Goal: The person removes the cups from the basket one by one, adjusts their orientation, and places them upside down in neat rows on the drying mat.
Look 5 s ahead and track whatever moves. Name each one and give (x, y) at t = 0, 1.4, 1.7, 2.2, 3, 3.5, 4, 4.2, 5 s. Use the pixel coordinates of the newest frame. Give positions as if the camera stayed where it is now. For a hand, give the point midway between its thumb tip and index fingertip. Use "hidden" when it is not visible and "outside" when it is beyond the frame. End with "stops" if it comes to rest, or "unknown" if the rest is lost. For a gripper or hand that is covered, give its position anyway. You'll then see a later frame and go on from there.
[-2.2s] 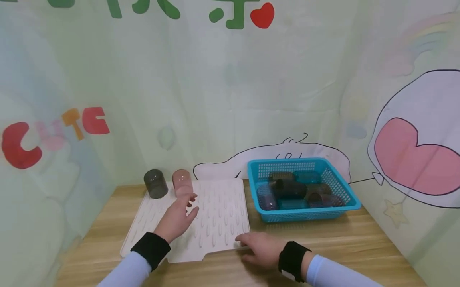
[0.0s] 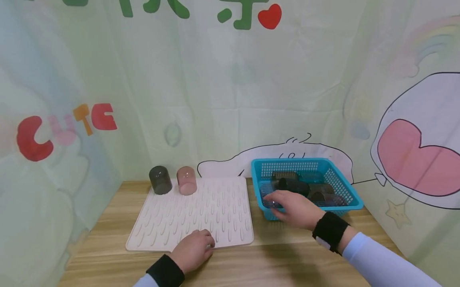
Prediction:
translucent pink cup: (333, 200) (333, 200) (324, 197) (322, 197) (322, 196) (322, 193) (317, 188) (309, 186) (286, 189)
right hand: (259, 205) (318, 195) (319, 197) (317, 199) (319, 198) (316, 195) (304, 188) (299, 186) (275, 190)

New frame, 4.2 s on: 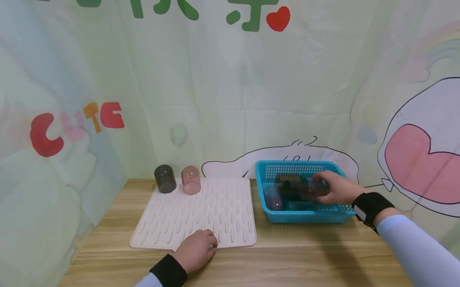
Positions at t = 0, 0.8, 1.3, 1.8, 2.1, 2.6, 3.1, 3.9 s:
translucent pink cup: (316, 188) (292, 190) (275, 196) (260, 204) (255, 208) (249, 214) (246, 219) (244, 219)
left hand: (208, 248) (208, 248) (209, 248) (209, 246) (208, 239) (223, 218) (235, 222) (229, 220)
right hand: (304, 189) (279, 191) (263, 197) (250, 204) (244, 206) (239, 211) stops

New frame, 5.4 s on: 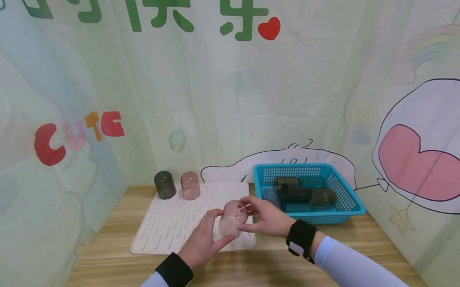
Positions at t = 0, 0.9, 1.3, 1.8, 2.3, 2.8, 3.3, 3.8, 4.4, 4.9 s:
translucent pink cup: (233, 218) (230, 222) (230, 223) (229, 221) (224, 210) (216, 195) (213, 185) stops
left hand: (221, 222) (224, 211) (223, 212) (222, 210) (216, 199) (207, 186) (204, 177) stops
right hand: (229, 214) (224, 218) (224, 218) (236, 216) (244, 219) stops

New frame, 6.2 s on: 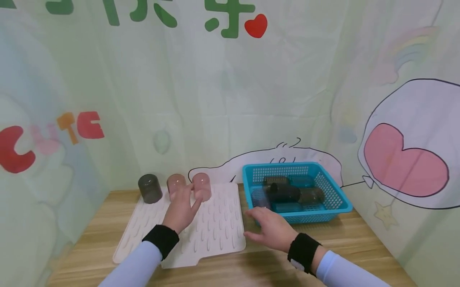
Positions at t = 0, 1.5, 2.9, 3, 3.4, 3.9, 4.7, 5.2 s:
left hand: (191, 190) (196, 256) stops
right hand: (236, 221) (237, 222) (277, 187) (277, 188) (279, 188) (275, 191) stops

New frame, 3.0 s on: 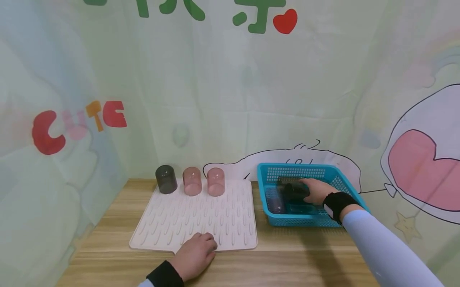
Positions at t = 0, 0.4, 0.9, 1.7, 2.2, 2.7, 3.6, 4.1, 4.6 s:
translucent dark gray cup: (297, 191) (296, 192) (295, 191) (295, 191) (298, 189) (296, 188) (283, 191) (272, 197) (260, 204)
right hand: (292, 189) (293, 189) (289, 192) (288, 191) (289, 188) (287, 186) (272, 189) (260, 195) (249, 202)

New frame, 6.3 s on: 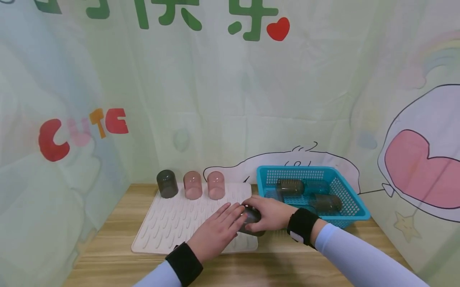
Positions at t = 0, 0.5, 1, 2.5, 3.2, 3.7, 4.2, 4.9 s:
translucent dark gray cup: (249, 219) (247, 222) (239, 219) (237, 220) (237, 223) (236, 224) (229, 216) (234, 199)
left hand: (232, 223) (230, 224) (223, 220) (227, 215) (229, 213) (228, 213) (220, 205) (225, 191)
right hand: (234, 215) (236, 211) (245, 210) (231, 216) (230, 218) (231, 218) (234, 229) (239, 251)

